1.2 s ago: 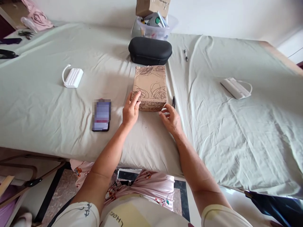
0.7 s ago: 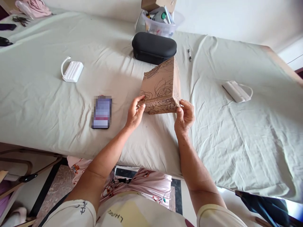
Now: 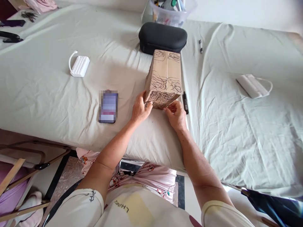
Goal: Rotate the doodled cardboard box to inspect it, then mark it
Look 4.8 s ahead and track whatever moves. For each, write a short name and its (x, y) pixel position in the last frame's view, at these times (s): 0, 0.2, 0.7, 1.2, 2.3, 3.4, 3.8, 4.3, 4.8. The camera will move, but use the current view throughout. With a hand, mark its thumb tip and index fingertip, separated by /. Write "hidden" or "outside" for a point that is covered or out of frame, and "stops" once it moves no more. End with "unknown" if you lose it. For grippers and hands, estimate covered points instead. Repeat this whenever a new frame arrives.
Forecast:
doodled cardboard box: (164, 79) (167, 80) (171, 82) (164, 83) (162, 83) (163, 84) (160, 82) stops
left hand: (150, 102)/(147, 92) (152, 103)/(151, 98) (156, 104)/(153, 103) (138, 96)/(142, 94) (147, 94)/(142, 94) unknown
right hand: (164, 108)/(168, 105) (173, 106)/(176, 103) (178, 105)/(184, 96) (176, 105)/(179, 99) (170, 107)/(172, 107) (162, 113)/(165, 110) (161, 111)/(166, 112) (164, 110)/(163, 109) (155, 112)/(155, 107)

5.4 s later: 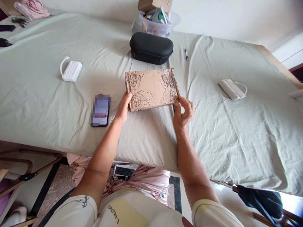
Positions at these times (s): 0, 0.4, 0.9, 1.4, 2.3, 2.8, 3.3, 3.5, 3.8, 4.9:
doodled cardboard box: (151, 89) (150, 92) (149, 91) (153, 90) (154, 87) (157, 86) (155, 87) (153, 86) stops
left hand: (128, 92)/(135, 88) (132, 95)/(130, 85) (142, 102)/(138, 89) (151, 110)/(149, 99) (136, 106)/(135, 106) (144, 111)/(141, 104) (150, 111)/(141, 90) (146, 107)/(139, 90) (145, 107)/(139, 93) (144, 104)/(125, 85)
right hand: (176, 103)/(177, 97) (174, 104)/(173, 102) (150, 115)/(149, 108) (168, 105)/(166, 100) (160, 110)/(162, 111) (178, 105)/(176, 103) (171, 106)/(174, 101) (157, 109)/(162, 103) (153, 114)/(157, 112) (163, 108)/(165, 110)

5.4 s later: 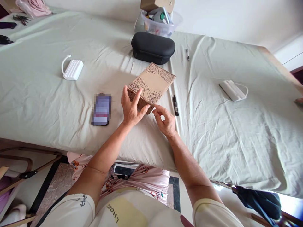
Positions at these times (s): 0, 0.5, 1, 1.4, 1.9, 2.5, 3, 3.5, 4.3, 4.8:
doodled cardboard box: (151, 86) (152, 87) (152, 91) (153, 89) (153, 88) (158, 94) (158, 94) (158, 92) (158, 90) (157, 89)
left hand: (150, 105)/(140, 89) (146, 106)/(148, 101) (133, 102)/(139, 102) (132, 101)/(129, 93) (132, 105)/(131, 98) (137, 101)/(135, 92) (151, 108)/(153, 99) (145, 104)/(147, 96) (142, 100)/(132, 85) (137, 103)/(131, 93)
right hand: (156, 113)/(152, 105) (151, 114)/(149, 104) (172, 104)/(178, 95) (172, 104)/(171, 102) (165, 109)/(167, 105) (186, 106)/(185, 100) (161, 109)/(161, 98) (164, 109)/(163, 98) (169, 108)/(185, 93) unknown

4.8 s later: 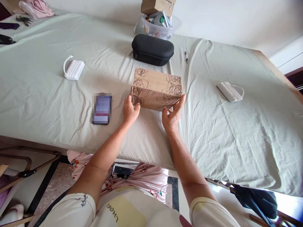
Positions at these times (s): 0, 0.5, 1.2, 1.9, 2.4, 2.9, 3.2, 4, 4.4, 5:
left hand: (137, 103)/(131, 93) (136, 104)/(131, 95) (136, 104)/(131, 95) (136, 104)/(131, 95) (135, 100)/(132, 94) (131, 96)/(133, 96) (136, 98)/(138, 97) (141, 102)/(144, 98) (137, 98)/(137, 94) (136, 101)/(130, 94)

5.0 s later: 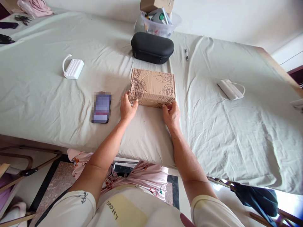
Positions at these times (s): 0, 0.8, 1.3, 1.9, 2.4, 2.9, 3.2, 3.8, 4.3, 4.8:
doodled cardboard box: (152, 88) (158, 91) (158, 90) (157, 87) (157, 91) (157, 87) (151, 86) (150, 89) (152, 83) (155, 83)
left hand: (135, 100)/(130, 93) (138, 98)/(129, 88) (153, 106)/(138, 91) (138, 97)/(128, 85) (133, 96)/(131, 90) (133, 102)/(131, 94) (131, 98)/(123, 89) (126, 93)/(121, 89) (129, 93)/(116, 80) (148, 105)/(143, 89)
right hand: (163, 105)/(167, 103) (176, 104)/(185, 95) (160, 107)/(179, 95) (179, 104)/(184, 96) (180, 103)/(181, 97) (165, 108)/(167, 105) (160, 106)/(168, 96) (167, 108)/(180, 93) (177, 103)/(178, 98) (176, 100)/(172, 103)

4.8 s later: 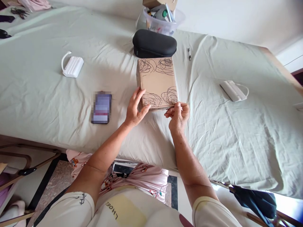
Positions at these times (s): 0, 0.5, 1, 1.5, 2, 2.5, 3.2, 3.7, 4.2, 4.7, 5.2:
doodled cardboard box: (157, 83) (156, 88) (156, 88) (156, 87) (155, 86) (149, 83) (156, 85) (156, 85) (158, 84) (158, 83) (157, 81)
left hand: (149, 106)/(145, 89) (147, 104)/(150, 97) (145, 102)/(148, 97) (143, 99)/(138, 92) (140, 104)/(138, 96) (137, 98)/(136, 87) (146, 104)/(153, 93) (145, 104)/(153, 94) (147, 104)/(144, 93) (143, 108)/(142, 108) (140, 100)/(141, 103)
right hand: (178, 101)/(174, 104) (157, 109)/(159, 99) (167, 105)/(166, 98) (168, 104)/(169, 104) (162, 106)/(165, 105) (161, 107)/(164, 97) (151, 113)/(156, 97) (160, 108)/(164, 94) (165, 106)/(166, 103) (161, 108)/(163, 107) (160, 107)/(159, 109)

